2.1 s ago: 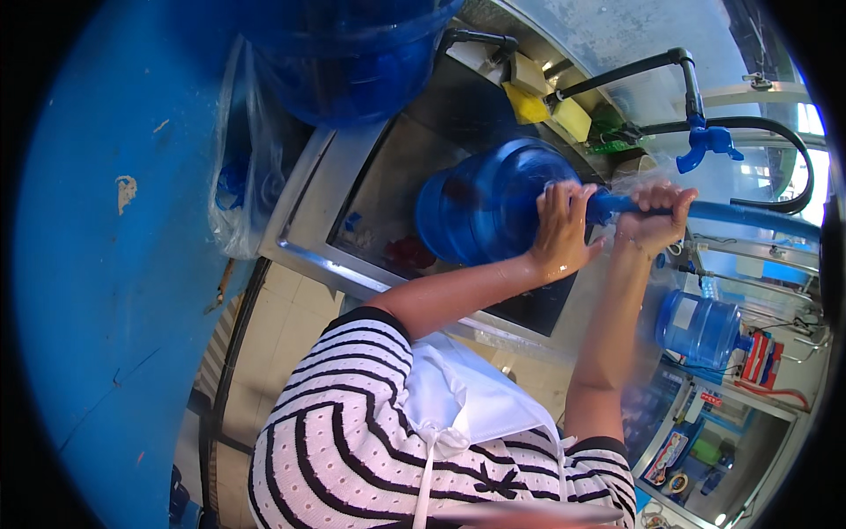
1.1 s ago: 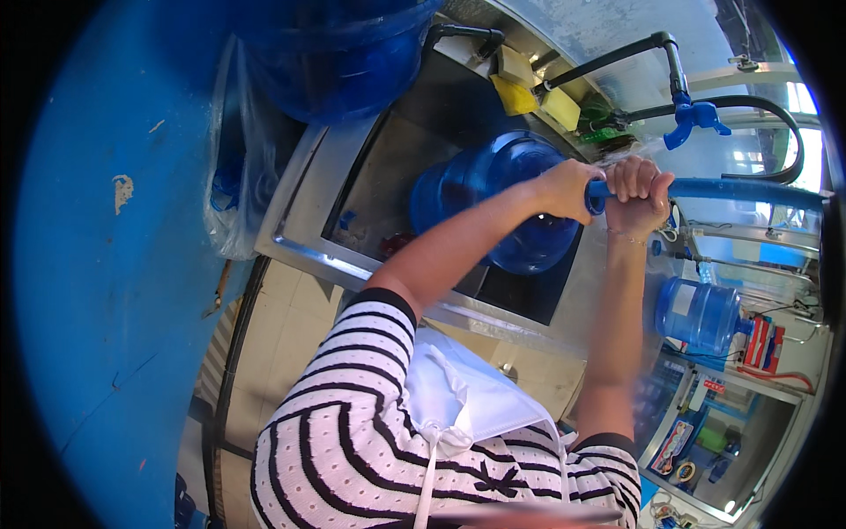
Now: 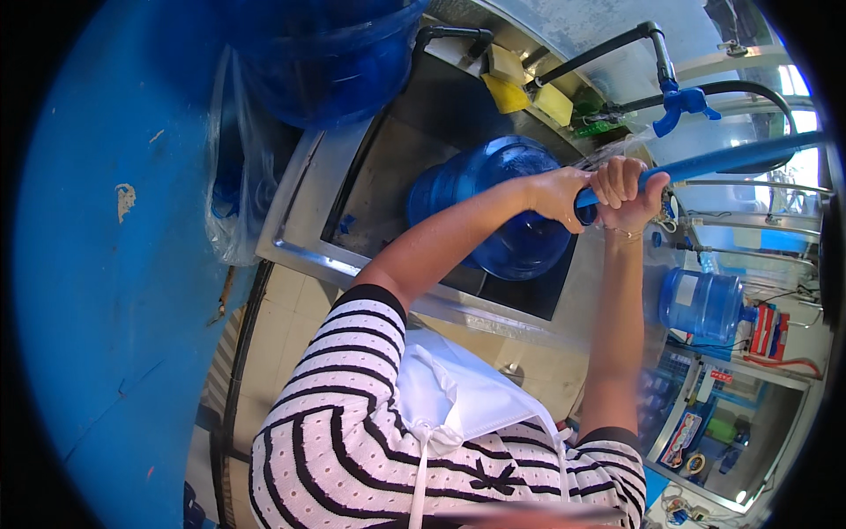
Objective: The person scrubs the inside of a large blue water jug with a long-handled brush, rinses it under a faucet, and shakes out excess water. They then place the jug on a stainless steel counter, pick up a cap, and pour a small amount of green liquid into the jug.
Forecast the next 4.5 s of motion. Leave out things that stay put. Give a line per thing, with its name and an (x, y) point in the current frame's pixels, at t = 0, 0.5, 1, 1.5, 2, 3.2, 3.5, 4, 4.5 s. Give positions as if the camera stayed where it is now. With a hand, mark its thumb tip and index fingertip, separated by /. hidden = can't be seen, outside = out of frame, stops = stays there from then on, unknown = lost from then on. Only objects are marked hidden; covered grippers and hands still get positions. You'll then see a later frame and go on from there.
large blue water jug: (492, 205) (493, 196) (495, 192) (493, 192) (497, 205) (494, 187) (495, 195) (499, 188) (510, 218)
long blue-handled brush: (661, 175) (668, 201) (665, 189) (663, 174) (659, 167) (665, 177) (659, 158) (665, 184) (631, 236)
left hand: (584, 227)/(599, 196) (589, 216)/(592, 181) (586, 202)/(580, 156) (587, 219)/(576, 172) (577, 231)/(585, 202) (587, 200)/(588, 164) (586, 209)/(589, 171) (592, 202)/(599, 154) (569, 269)/(592, 239)
right hand: (668, 175)/(632, 198) (674, 192)/(635, 205) (681, 180)/(641, 192) (686, 169)/(646, 182) (677, 174)/(636, 193) (677, 168)/(636, 181) (675, 158)/(635, 174) (675, 172)/(645, 185) (629, 202)/(623, 223)

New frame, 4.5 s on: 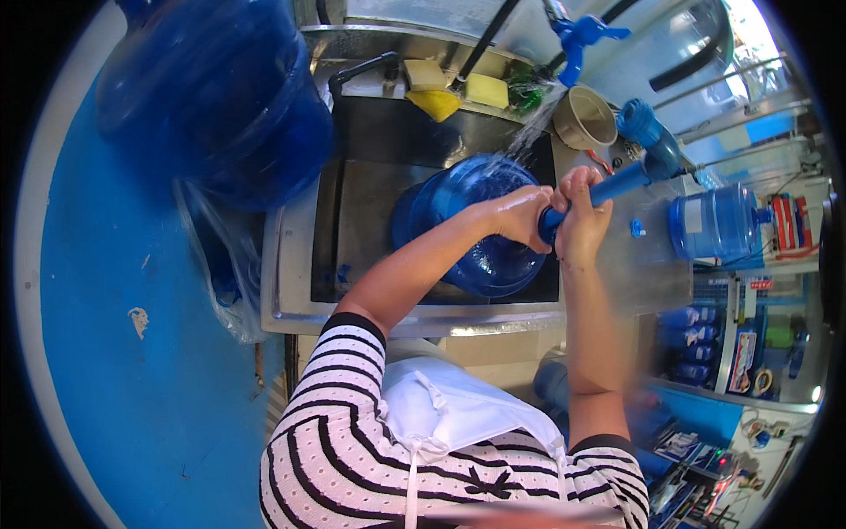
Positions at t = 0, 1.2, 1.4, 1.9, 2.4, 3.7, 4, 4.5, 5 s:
large blue water jug: (473, 222) (595, 342) (608, 372) (614, 351) (604, 350) (607, 339) (592, 346) (602, 349) (589, 341)
long blue-handled brush: (588, 198) (656, 461) (646, 460) (644, 436) (645, 445) (658, 442) (646, 421) (656, 424) (653, 419)
left hand: (548, 249)/(561, 211) (614, 382)/(631, 380) (612, 412)/(638, 409) (620, 389)/(633, 388) (605, 406)/(627, 396) (606, 375)/(629, 375) (595, 390)/(622, 376) (609, 375)/(628, 374) (608, 385)/(626, 376)
right hand: (574, 165)/(576, 188) (670, 521)/(659, 508) (660, 503)/(649, 490) (679, 515)/(669, 503) (676, 522)/(671, 512) (690, 480)/(673, 478) (688, 464)/(673, 466) (702, 472)/(686, 470) (698, 454)/(680, 454)

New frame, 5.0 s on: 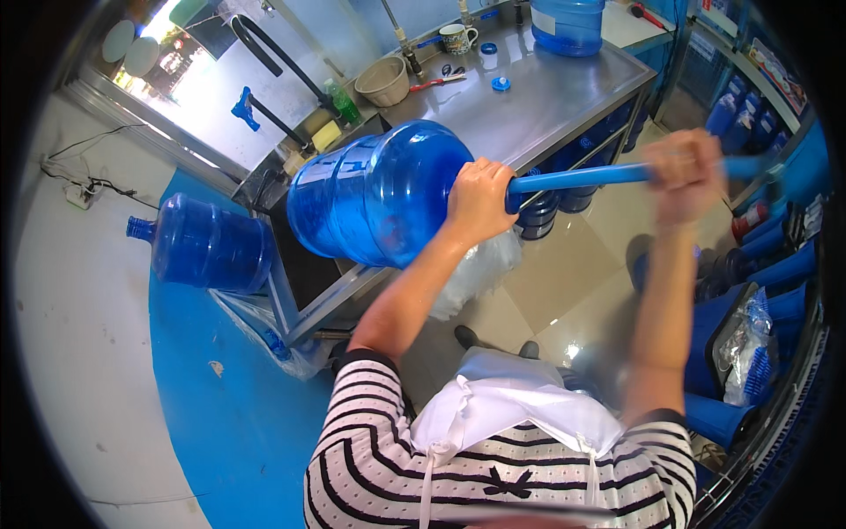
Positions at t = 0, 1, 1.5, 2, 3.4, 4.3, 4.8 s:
large blue water jug: (383, 194) (391, 195) (373, 211) (371, 200) (324, 218) (340, 207) (335, 210)
long blue-handled brush: (555, 180) (530, 198) (518, 209) (514, 194) (288, 157) (310, 136) (323, 138)
left hand: (511, 207)/(513, 181) (525, 215)/(529, 189) (508, 225)/(507, 194) (489, 207)/(483, 182) (342, 169)/(325, 162) (358, 147)/(344, 132) (369, 157)/(326, 154)
right hand: (712, 145)/(699, 180) (635, 167)/(623, 198) (620, 184)/(615, 214) (684, 169)/(673, 199) (261, 104)/(286, 123) (276, 61)/(301, 82) (299, 66)/(319, 91)

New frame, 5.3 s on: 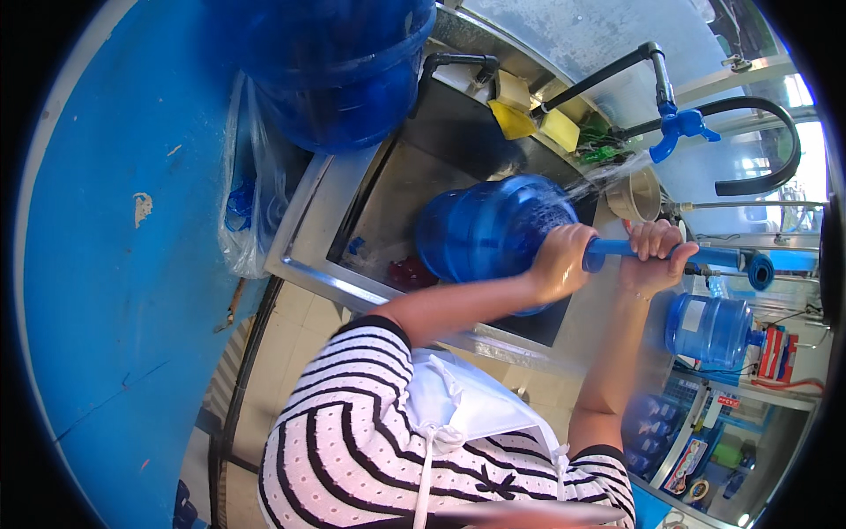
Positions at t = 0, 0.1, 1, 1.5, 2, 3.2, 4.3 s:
large blue water jug: (498, 235) (500, 237) (500, 228) (494, 220) (497, 228) (502, 212) (508, 215)
long blue-handled brush: (608, 246) (615, 247) (662, 249) (659, 233) (664, 224) (670, 271) (679, 268)
left hand: (593, 278)/(600, 239) (589, 282)/(588, 233) (583, 256)/(594, 237) (594, 243)/(590, 190) (603, 259)/(599, 212) (585, 208)/(575, 172) (587, 219)/(587, 182)
right hand: (701, 254)/(661, 258) (718, 257)/(677, 259) (681, 257)/(641, 259) (709, 238)/(671, 240) (671, 210)/(640, 226) (726, 344)/(705, 319) (697, 247)/(670, 262)

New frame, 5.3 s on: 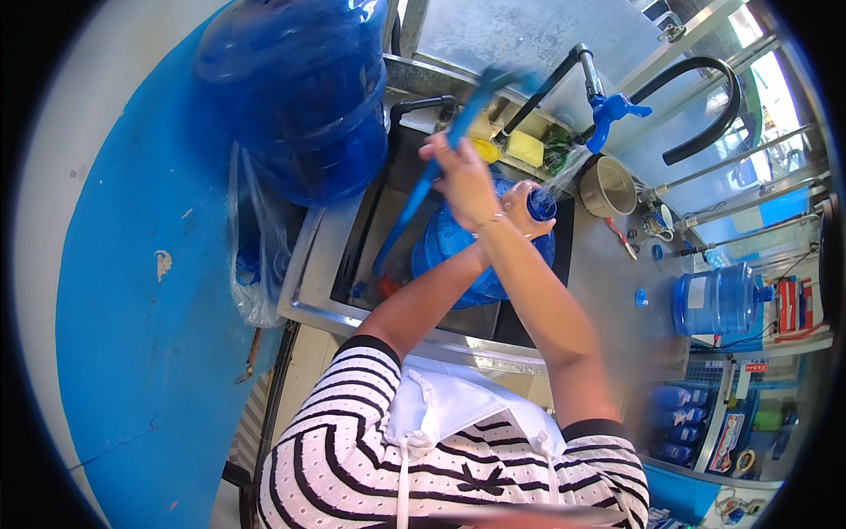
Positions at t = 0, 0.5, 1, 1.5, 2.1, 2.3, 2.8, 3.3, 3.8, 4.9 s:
large blue water jug: (478, 243) (490, 248) (530, 240) (538, 227) (488, 214) (468, 207) (450, 214) (449, 210) (449, 211) (476, 212)
long blue-handled brush: (431, 173) (390, 161) stops
left hand: (550, 220)/(537, 188) (508, 237)/(495, 190) (423, 195)/(447, 204) (440, 222)/(453, 227) (454, 177)/(438, 171) (452, 175)/(415, 150) (432, 199)/(398, 171) (432, 201)/(405, 170) (434, 200)/(408, 168) (450, 172)/(425, 152)
right hand: (439, 138)/(436, 134) (600, 240)/(585, 242) (620, 288)/(609, 275) (622, 232)/(619, 223) (541, 212)/(553, 197) (497, 230)/(500, 204) outside unknown

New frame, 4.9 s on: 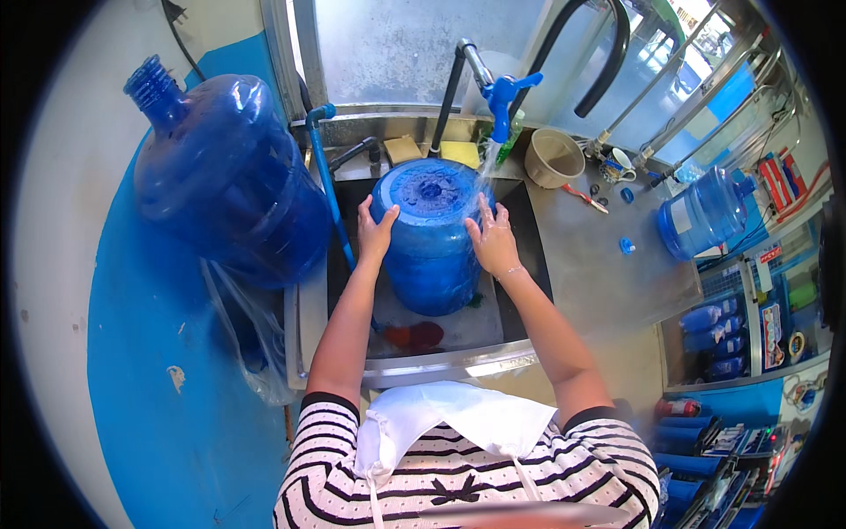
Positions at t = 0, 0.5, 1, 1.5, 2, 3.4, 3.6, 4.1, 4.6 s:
large blue water jug: (432, 234) (475, 243) (496, 263) (441, 254) (417, 244) (484, 236) (489, 237) (497, 260) (490, 255)
left hand: (395, 207)/(367, 197) (438, 224)/(413, 215) (421, 266)/(418, 258) (409, 269)/(403, 245) (391, 239)/(382, 225) (492, 213)/(482, 199) (504, 219)/(493, 204) (531, 290)/(524, 276) (485, 225)/(480, 196)
right hand: (466, 222)/(483, 195) (528, 240)/(534, 215) (451, 280)/(455, 256) (481, 312)/(481, 311) (461, 265)/(461, 254) (540, 233)/(537, 238) (551, 237)/(549, 240) (575, 242)/(563, 238) (571, 244)/(560, 236)

